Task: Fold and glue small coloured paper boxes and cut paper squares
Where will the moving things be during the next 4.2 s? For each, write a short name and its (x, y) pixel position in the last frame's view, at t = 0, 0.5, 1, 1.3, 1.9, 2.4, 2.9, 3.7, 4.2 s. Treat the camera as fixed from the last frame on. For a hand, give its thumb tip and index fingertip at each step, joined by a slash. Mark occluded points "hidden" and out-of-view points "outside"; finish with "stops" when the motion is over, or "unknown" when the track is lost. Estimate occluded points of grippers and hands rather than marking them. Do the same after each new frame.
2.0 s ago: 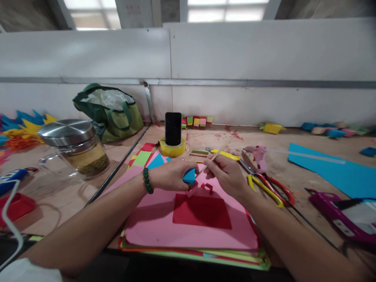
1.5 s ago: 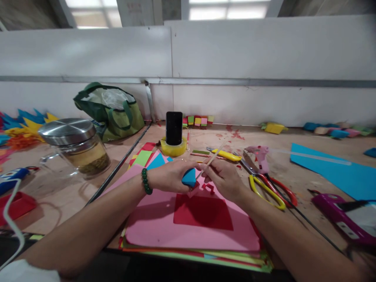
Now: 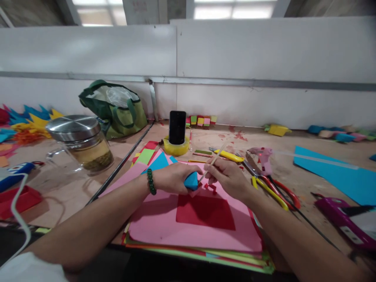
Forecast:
small blue and pink paper box: (192, 183) (189, 169) (192, 156) (195, 160) (194, 163) (194, 164) (195, 165) (195, 165) (193, 161)
thin wooden stick: (213, 163) (242, 153) hidden hidden hidden hidden hidden hidden hidden
left hand: (193, 194)/(203, 178) (192, 181)/(198, 161) (199, 159)/(195, 154) (190, 149)/(193, 161) (186, 149)/(194, 151) (186, 151)/(195, 156) (188, 152)/(195, 157) (189, 155)/(195, 157) (192, 154)/(194, 154)
right hand: (205, 165)/(207, 175) (235, 148)/(232, 155) (206, 165)/(206, 147) (205, 164)/(203, 154) (202, 168)/(199, 158) (201, 169)/(197, 159) (201, 168)/(197, 159) (199, 168)/(195, 158) (197, 170)/(195, 153)

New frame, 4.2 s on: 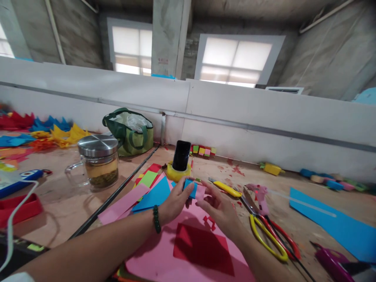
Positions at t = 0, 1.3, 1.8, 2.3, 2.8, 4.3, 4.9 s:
small blue and pink paper box: (195, 190) (198, 188) (195, 192) (194, 196) (196, 192) (188, 208) (198, 194)
left hand: (196, 182)/(196, 183) (199, 195)/(199, 176) (198, 191)/(201, 185) (196, 186)/(200, 189) (195, 193)/(200, 186) (187, 207)/(203, 181) (200, 207)/(205, 188)
right hand: (199, 198)/(197, 182) (205, 189)/(202, 189) (199, 200)/(200, 187) (198, 199)/(196, 190) (201, 196)/(199, 193) (190, 225)/(193, 188) (199, 208)/(201, 180)

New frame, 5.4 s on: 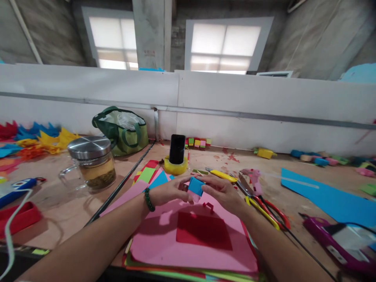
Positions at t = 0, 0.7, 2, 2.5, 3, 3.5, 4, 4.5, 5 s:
small blue and pink paper box: (196, 189) (194, 189) (197, 184) (196, 182) (198, 183) (198, 181) (198, 181) (198, 179) (198, 208)
left hand: (194, 201)/(204, 181) (182, 187)/(193, 192) (193, 177)/(200, 188) (191, 174)/(200, 187) (193, 175)/(199, 190) (191, 174)/(201, 186) (190, 173)/(200, 185) (190, 174)/(203, 184) (190, 210)/(204, 183)
right hand: (202, 187)/(195, 178) (196, 208)/(195, 173) (208, 187)/(203, 171) (207, 179)/(204, 175) (205, 178)/(200, 172) (205, 179)/(202, 173) (206, 178)/(203, 172) (196, 191)/(199, 170) (204, 209)/(191, 192)

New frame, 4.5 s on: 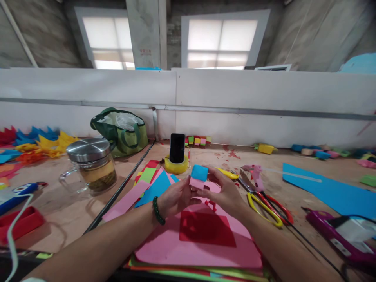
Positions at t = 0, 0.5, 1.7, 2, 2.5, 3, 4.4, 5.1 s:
small blue and pink paper box: (199, 177) (200, 206) (198, 183) (196, 182) (196, 180) (183, 184) (185, 183) (186, 179)
left hand: (191, 172)/(205, 182) (192, 209)/(205, 182) (199, 194)/(194, 165) (201, 192)/(203, 171) (199, 196)/(198, 163) (179, 187)/(192, 178) (186, 181)/(189, 174) (190, 192)/(189, 168)
right hand: (197, 190)/(199, 168) (206, 207)/(193, 191) (202, 176)/(205, 168) (201, 177)/(205, 171) (200, 184)/(203, 168) (208, 185)/(201, 172) (210, 178)/(206, 173) (203, 180)/(201, 174)

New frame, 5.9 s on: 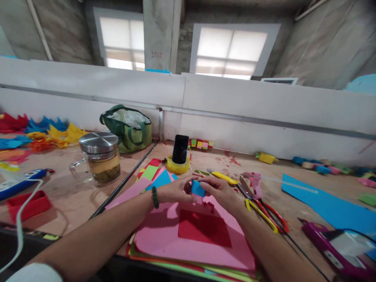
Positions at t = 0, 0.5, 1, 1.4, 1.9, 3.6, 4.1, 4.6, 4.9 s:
small blue and pink paper box: (197, 190) (199, 187) (198, 183) (190, 175) (192, 177) (186, 174) stops
small folded red paper strip: (209, 206) (209, 206) (209, 206) (209, 206) (209, 206) (197, 186) (204, 193) (193, 174) (194, 175)
pink hot glue gun: (254, 183) (254, 183) (254, 183) (254, 183) (254, 183) (254, 183) (253, 178) (239, 176) (230, 183)
left hand: (200, 203)/(208, 179) (197, 199)/(205, 179) (197, 194)/(202, 178) (191, 184)/(191, 174) (185, 184)/(187, 177) (198, 193)/(196, 189) (203, 198)/(203, 196) (195, 178)/(194, 179) (194, 180)/(195, 180)
right hand: (201, 183)/(196, 180) (205, 177)/(199, 176) (205, 177)/(201, 173) (210, 174)/(206, 173) (210, 174)/(208, 176) (231, 193)/(238, 195) (251, 180)/(255, 186) (229, 180)/(224, 174) (220, 190)/(216, 182)

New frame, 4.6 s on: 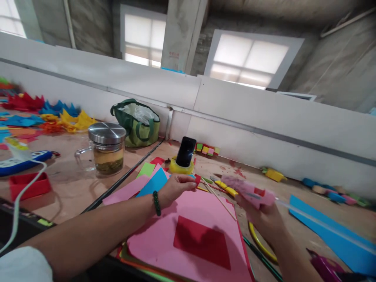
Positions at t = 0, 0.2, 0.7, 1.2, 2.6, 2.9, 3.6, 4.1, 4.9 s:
small folded red paper strip: (197, 180) (198, 181) (199, 183) (199, 182) (200, 185) (201, 187) (208, 172) (219, 172) (217, 171)
pink hot glue gun: (251, 193) (239, 198) (235, 198) (237, 198) hidden (256, 195) stops
left hand: (199, 186)/(197, 186) (198, 188)/(199, 187) (200, 188)/(199, 189) (201, 189)/(200, 189) (202, 191)/(201, 191) (202, 191)/(202, 191) (192, 176)/(191, 176) (191, 181)/(191, 170) (186, 175)/(188, 169)
right hand: (237, 194)/(230, 186) (224, 203)/(220, 193) stops

